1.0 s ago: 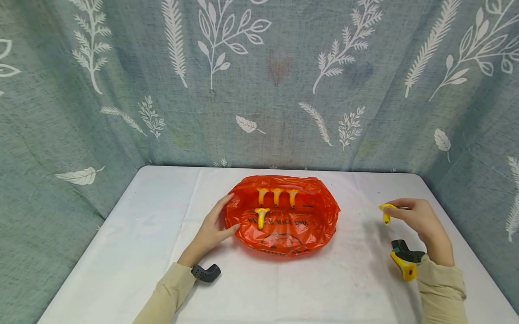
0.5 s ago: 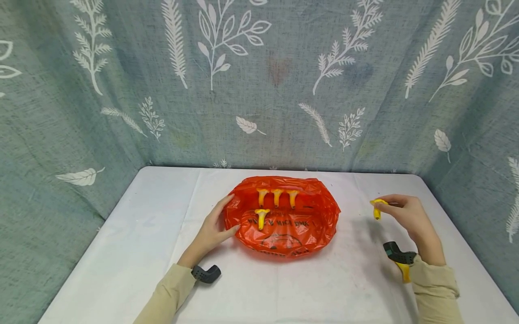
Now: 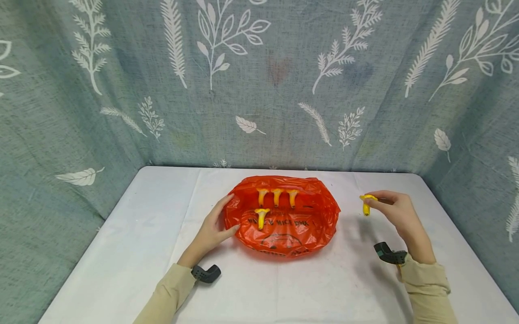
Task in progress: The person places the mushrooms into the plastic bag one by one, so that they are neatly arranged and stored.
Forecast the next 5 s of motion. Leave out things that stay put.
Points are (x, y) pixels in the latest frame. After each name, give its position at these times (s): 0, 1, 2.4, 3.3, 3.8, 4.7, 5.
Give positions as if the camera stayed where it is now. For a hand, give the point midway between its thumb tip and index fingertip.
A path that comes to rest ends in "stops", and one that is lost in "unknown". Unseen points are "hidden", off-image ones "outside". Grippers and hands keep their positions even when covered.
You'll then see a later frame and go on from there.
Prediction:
yellow chanterelle mushroom: (367, 203) (351, 198) (298, 199) (281, 211) (279, 216) stops
right hand: (354, 197) (339, 192) (286, 193) (268, 205) (267, 211) stops

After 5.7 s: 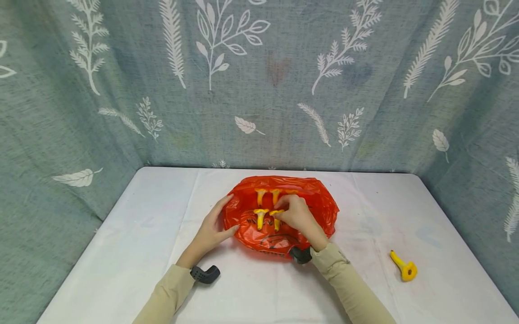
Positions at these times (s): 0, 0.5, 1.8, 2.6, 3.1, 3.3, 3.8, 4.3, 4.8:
right hand: (264, 212) (266, 211) (305, 226) (358, 239) (392, 245) (398, 254) (394, 268) stops

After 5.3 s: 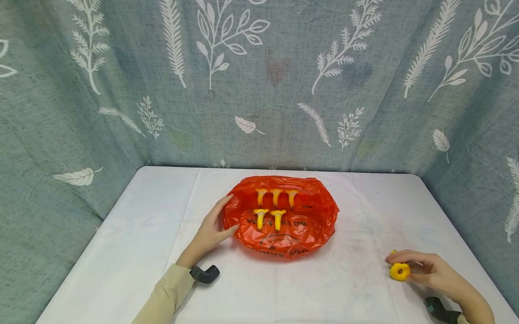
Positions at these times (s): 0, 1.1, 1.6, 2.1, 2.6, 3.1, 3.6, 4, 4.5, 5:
yellow chanterelle mushroom: (399, 270) (389, 264) (388, 264) (383, 265) (378, 265) (372, 259) (364, 256) (357, 253) (347, 250) (336, 245)
right hand: (386, 267) (376, 263) (370, 262) (365, 261) (360, 261) (356, 258) (348, 251) (342, 248) (333, 245) (323, 241)

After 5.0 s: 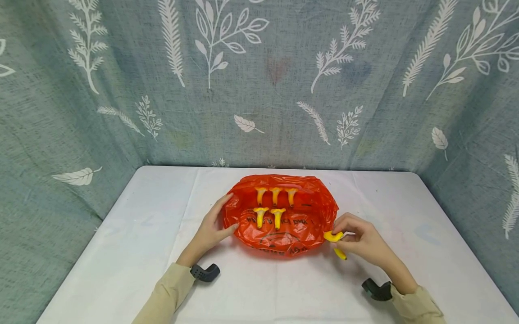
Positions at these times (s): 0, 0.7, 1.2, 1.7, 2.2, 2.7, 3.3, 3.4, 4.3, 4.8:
yellow chanterelle mushroom: (336, 243) (321, 229) (309, 221) (296, 218) stops
right hand: (323, 240) (309, 226) (296, 216) (283, 213) (282, 211) (285, 212) (283, 214) (283, 214) (283, 212) (285, 207)

